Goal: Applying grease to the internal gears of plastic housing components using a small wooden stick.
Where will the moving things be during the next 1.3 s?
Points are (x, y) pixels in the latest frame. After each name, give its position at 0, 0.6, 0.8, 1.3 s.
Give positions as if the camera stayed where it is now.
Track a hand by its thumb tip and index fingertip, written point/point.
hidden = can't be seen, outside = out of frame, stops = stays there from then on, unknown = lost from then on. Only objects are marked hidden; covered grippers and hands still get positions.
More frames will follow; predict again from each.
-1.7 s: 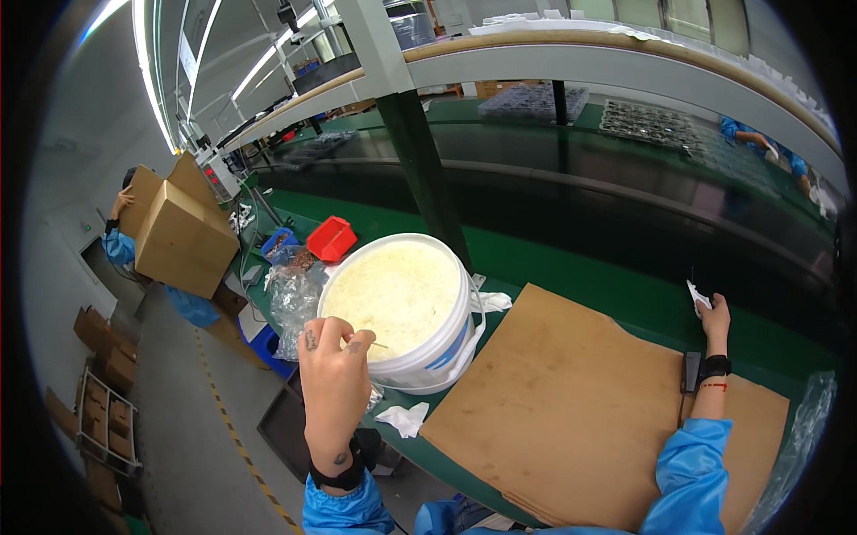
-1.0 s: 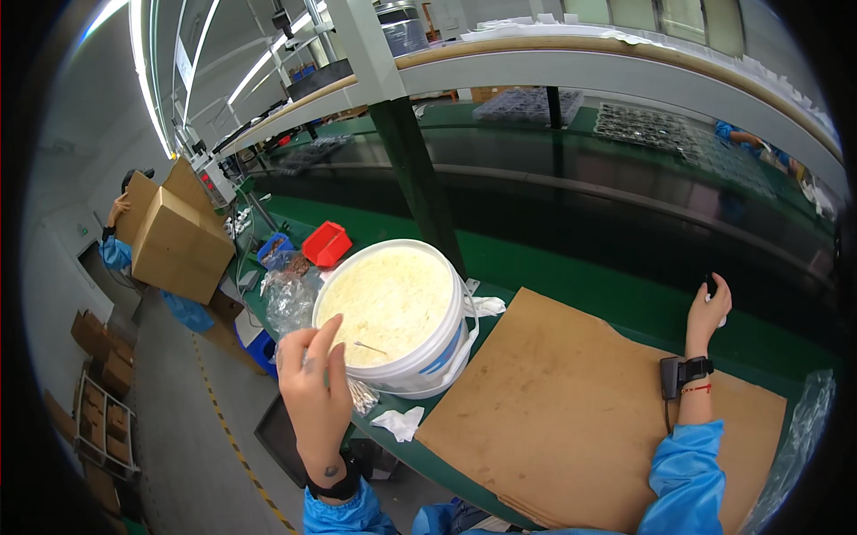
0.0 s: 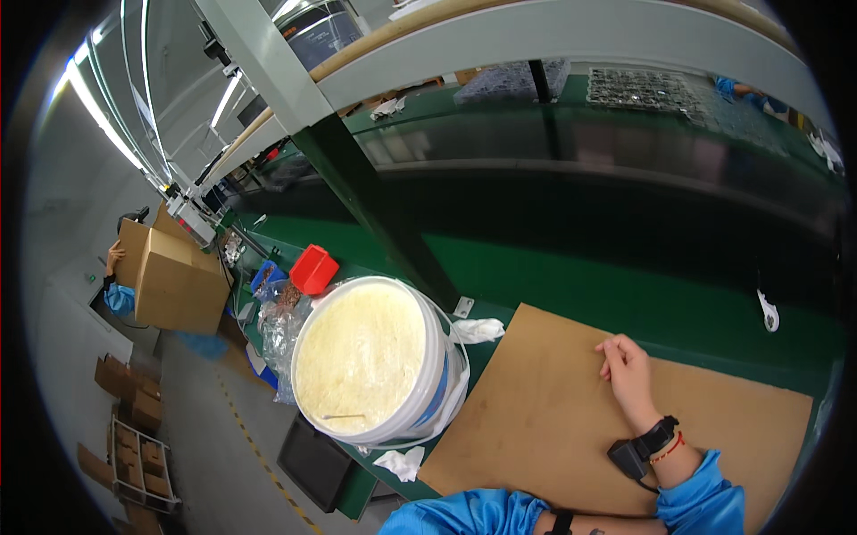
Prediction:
left hand: outside (649, 533)/(650, 534) outside (637, 526)/(639, 528)
right hand: (607, 341)/(599, 353) (586, 362)/(580, 358) (594, 363)/(589, 359) (586, 361)/(583, 364)

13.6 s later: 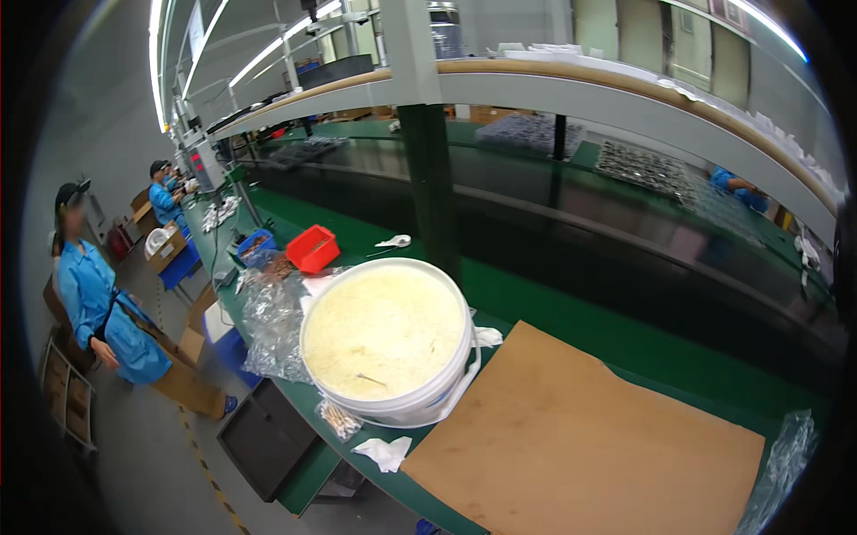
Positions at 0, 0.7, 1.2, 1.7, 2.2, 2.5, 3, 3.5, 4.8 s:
right hand: outside outside outside outside outside outside outside outside (633, 534)/outside

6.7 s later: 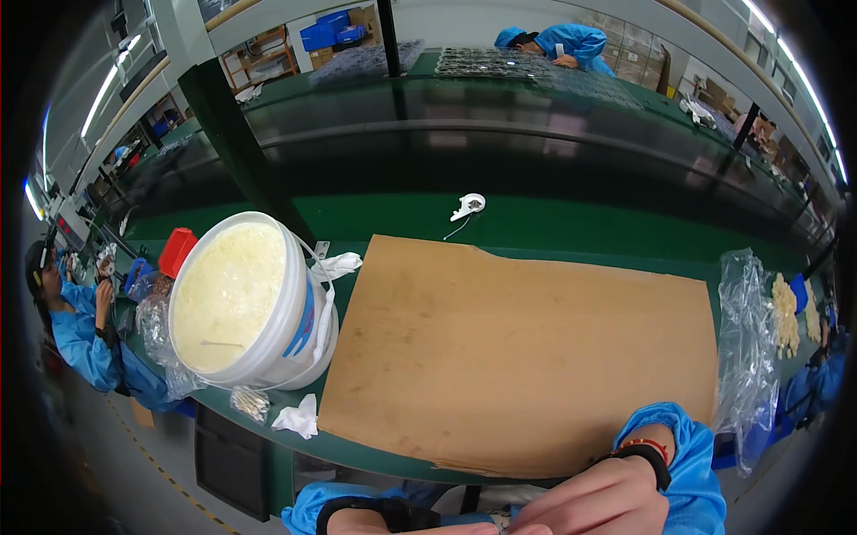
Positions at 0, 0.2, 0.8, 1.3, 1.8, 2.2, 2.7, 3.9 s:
small wooden stick: (222, 344) (222, 344) (222, 344) (216, 352) (218, 349) (223, 354) (277, 396) (345, 394)
white plastic gear housing: (469, 206) (469, 206) (510, 205) (517, 206) (507, 191) (439, 212) (357, 338) (379, 366)
left hand: outside outside (166, 379)/(144, 348) (214, 354)/(202, 350) (209, 351)/(201, 354) (207, 355)/(203, 360) (236, 399)/(238, 395) (315, 413)/(290, 396)
right hand: outside outside (502, 220)/(506, 208) (512, 220)/(521, 207) (527, 194)/(526, 190) (483, 217)/(478, 212) (453, 358)/(434, 342) (478, 391)/(465, 374)

